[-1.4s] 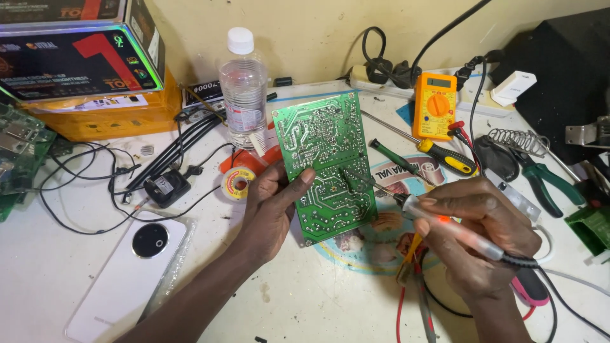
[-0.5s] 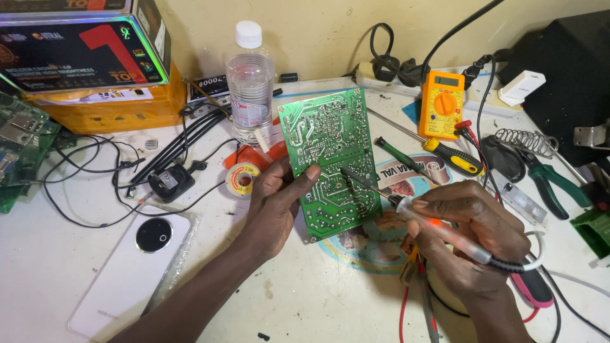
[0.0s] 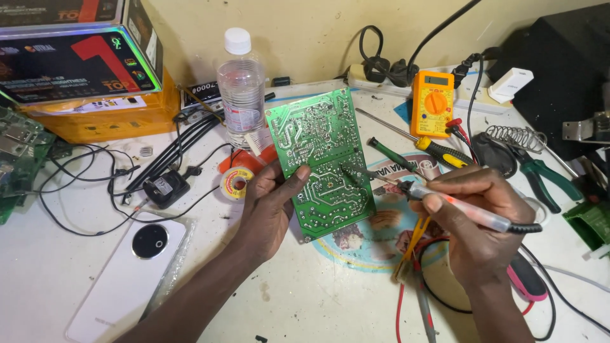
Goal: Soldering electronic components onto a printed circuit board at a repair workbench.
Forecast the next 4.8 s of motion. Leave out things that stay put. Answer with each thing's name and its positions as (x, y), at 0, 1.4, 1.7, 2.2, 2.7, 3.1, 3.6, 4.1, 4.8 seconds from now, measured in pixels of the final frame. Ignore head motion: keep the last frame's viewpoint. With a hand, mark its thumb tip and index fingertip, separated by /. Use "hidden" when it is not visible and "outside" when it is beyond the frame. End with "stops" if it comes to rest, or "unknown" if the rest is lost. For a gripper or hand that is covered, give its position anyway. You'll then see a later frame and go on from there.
green and yellow circuit board: (322, 164) (330, 184) (331, 184) (335, 184) stops
soldering iron with translucent handle: (438, 198) (440, 186) (434, 196) (440, 203) (439, 206) (451, 198) (445, 202) stops
left hand: (305, 173)/(308, 152) (315, 176)/(315, 181) (316, 182)/(315, 185) (317, 184)/(317, 183) (316, 185)/(319, 172) (319, 186)/(321, 166) (319, 186)/(322, 175) stops
right hand: (433, 197)/(438, 189) (443, 186)/(436, 172) (439, 202)/(438, 186) (451, 208)/(445, 192) (442, 211)/(439, 195) (465, 200)/(456, 190) (456, 202)/(446, 189) (461, 194)/(454, 188) (456, 197)/(448, 188)

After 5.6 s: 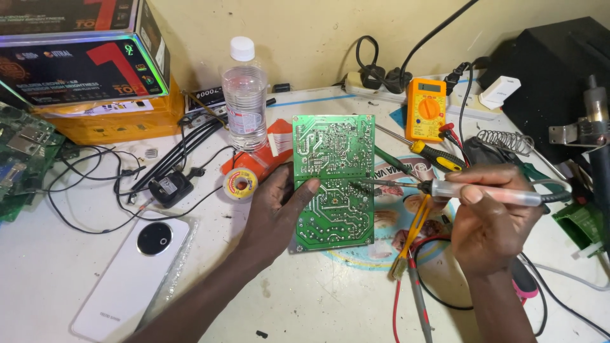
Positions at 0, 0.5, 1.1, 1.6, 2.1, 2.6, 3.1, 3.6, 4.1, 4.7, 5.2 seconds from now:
green and yellow circuit board: (334, 182) (324, 172) stops
soldering iron with translucent handle: (456, 191) (422, 195) (420, 197) (420, 197) (419, 197) (449, 190) (464, 175) (467, 189) (423, 200) stops
left hand: (316, 182)/(320, 163) (308, 177)/(306, 161) (309, 178)/(306, 163) (310, 178)/(307, 164) (310, 179)/(308, 165) (310, 178)/(308, 164) (308, 177)/(307, 162) (309, 177)/(308, 162) stops
right hand: (469, 190)/(460, 181) (409, 196)/(417, 183) (407, 197)/(413, 186) (407, 195)/(414, 185) (407, 195)/(413, 185) (446, 192)/(451, 180) (452, 160)/(457, 169) (458, 182)/(464, 178) (413, 202)/(418, 187) (408, 203)/(413, 191) (407, 202)/(413, 192)

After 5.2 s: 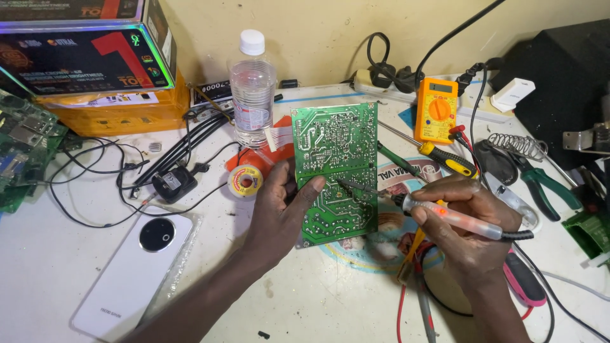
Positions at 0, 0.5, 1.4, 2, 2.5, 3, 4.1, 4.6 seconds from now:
green and yellow circuit board: (335, 175) (336, 175) (336, 175) (335, 176) (334, 176) (334, 176) (354, 197) (353, 196)
soldering iron with translucent handle: (431, 209) (453, 206) (442, 210) (423, 218) (420, 220) (420, 222) (478, 197) (476, 184)
solder wire spool with yellow label: (245, 182) (245, 182) (245, 182) (245, 182) (245, 182) (245, 182) (245, 182) (268, 186)
left hand: (320, 181)/(319, 165) (319, 181)/(319, 165) (318, 178)/(318, 164) (319, 179)/(319, 164) (318, 179)/(319, 165) (320, 179)/(320, 163) (313, 187)/(304, 187) (279, 187)/(278, 165)
right hand: (417, 207)/(424, 197) (449, 202)/(451, 192) (434, 206)/(441, 195) (411, 213)/(417, 205) (408, 214)/(411, 208) (405, 211)/(409, 211) (476, 186)/(479, 189) (470, 178)/(473, 182)

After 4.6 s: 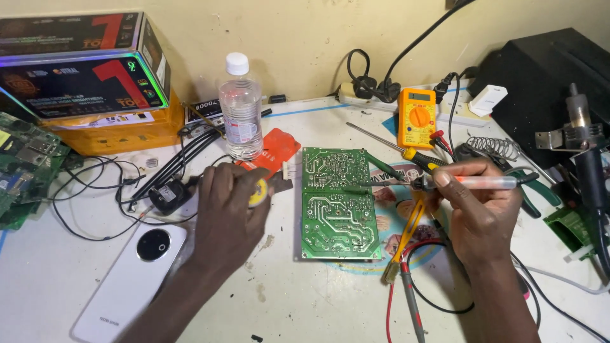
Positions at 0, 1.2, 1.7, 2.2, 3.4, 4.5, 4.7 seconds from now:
soldering iron with translucent handle: (446, 182) (409, 192) (408, 194) (409, 194) (409, 193) (414, 191) (407, 191)
solder wire spool with yellow label: (255, 193) (299, 223) (304, 225) (308, 229) (292, 219) (299, 226) (300, 223)
left hand: (267, 194)/(264, 174) (308, 216)/(313, 209) (312, 217)/(318, 209) (315, 220)/(323, 211) (309, 209)/(307, 199) (307, 218)/(317, 199) (308, 218)/(320, 197)
right hand: (439, 176)/(444, 180) (399, 188)/(407, 187) (397, 189)/(406, 188) (398, 189)/(405, 187) (399, 189)/(407, 190) (425, 182)/(416, 185) (414, 183)/(406, 186)

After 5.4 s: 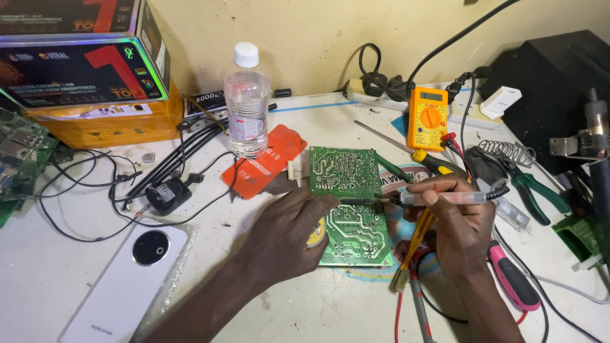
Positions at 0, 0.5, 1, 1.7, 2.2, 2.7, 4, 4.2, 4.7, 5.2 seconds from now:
green and yellow circuit board: (348, 204) (348, 204) (348, 204) (348, 204) (348, 204) (348, 204) (293, 125) (294, 122) (317, 151) (324, 174)
soldering iron with translucent handle: (421, 198) (421, 201) (422, 200) (427, 177) (609, 191) (575, 177) (572, 166) stops
solder wire spool with yellow label: (315, 232) (304, 225) (301, 225) (282, 203) (279, 198) (281, 212) (289, 211) stops
left hand: (319, 226)/(336, 202) (315, 219)/(324, 195) (314, 217)/(320, 193) (292, 195)/(290, 170) (296, 193)/(281, 161) (296, 194)/(290, 173) (274, 125)/(265, 111) (265, 124)/(273, 128) (268, 144)/(275, 138) (296, 178)/(301, 171)
right hand: (429, 192)/(418, 191) (429, 198)/(421, 191) (434, 194)/(425, 196) (419, 187)/(414, 165) outside (581, 170)/(572, 172) (393, 213)/(388, 205) (384, 211)/(382, 207) (389, 214)/(388, 213) (415, 195)/(416, 199)

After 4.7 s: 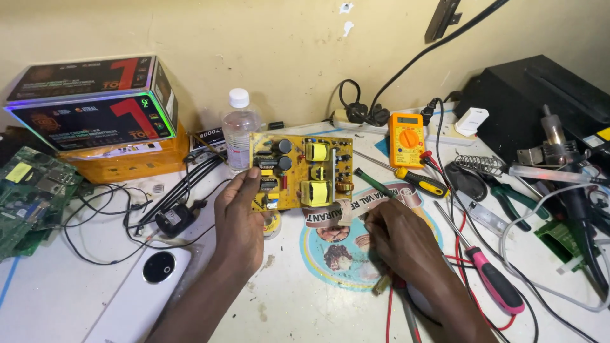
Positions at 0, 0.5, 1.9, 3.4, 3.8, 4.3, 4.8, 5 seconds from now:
green and yellow circuit board: (301, 172) (308, 192) (322, 193) stops
tiny electronic component: hidden (384, 208) (344, 231) (337, 229) stops
left hand: (256, 168)/(263, 164) (282, 196)/(288, 191) (337, 236)/(340, 229) (334, 236)/(337, 231) (333, 235)/(331, 239) (336, 235)/(335, 239) (330, 235)/(329, 238) (331, 237)/(331, 238)
right hand: (372, 226)/(371, 225) (392, 206)/(393, 210) (348, 237)/(354, 226) (345, 234)/(345, 227) (342, 234)/(341, 227) (341, 236)/(342, 231) (338, 236)/(339, 229) (340, 237)/(340, 237)

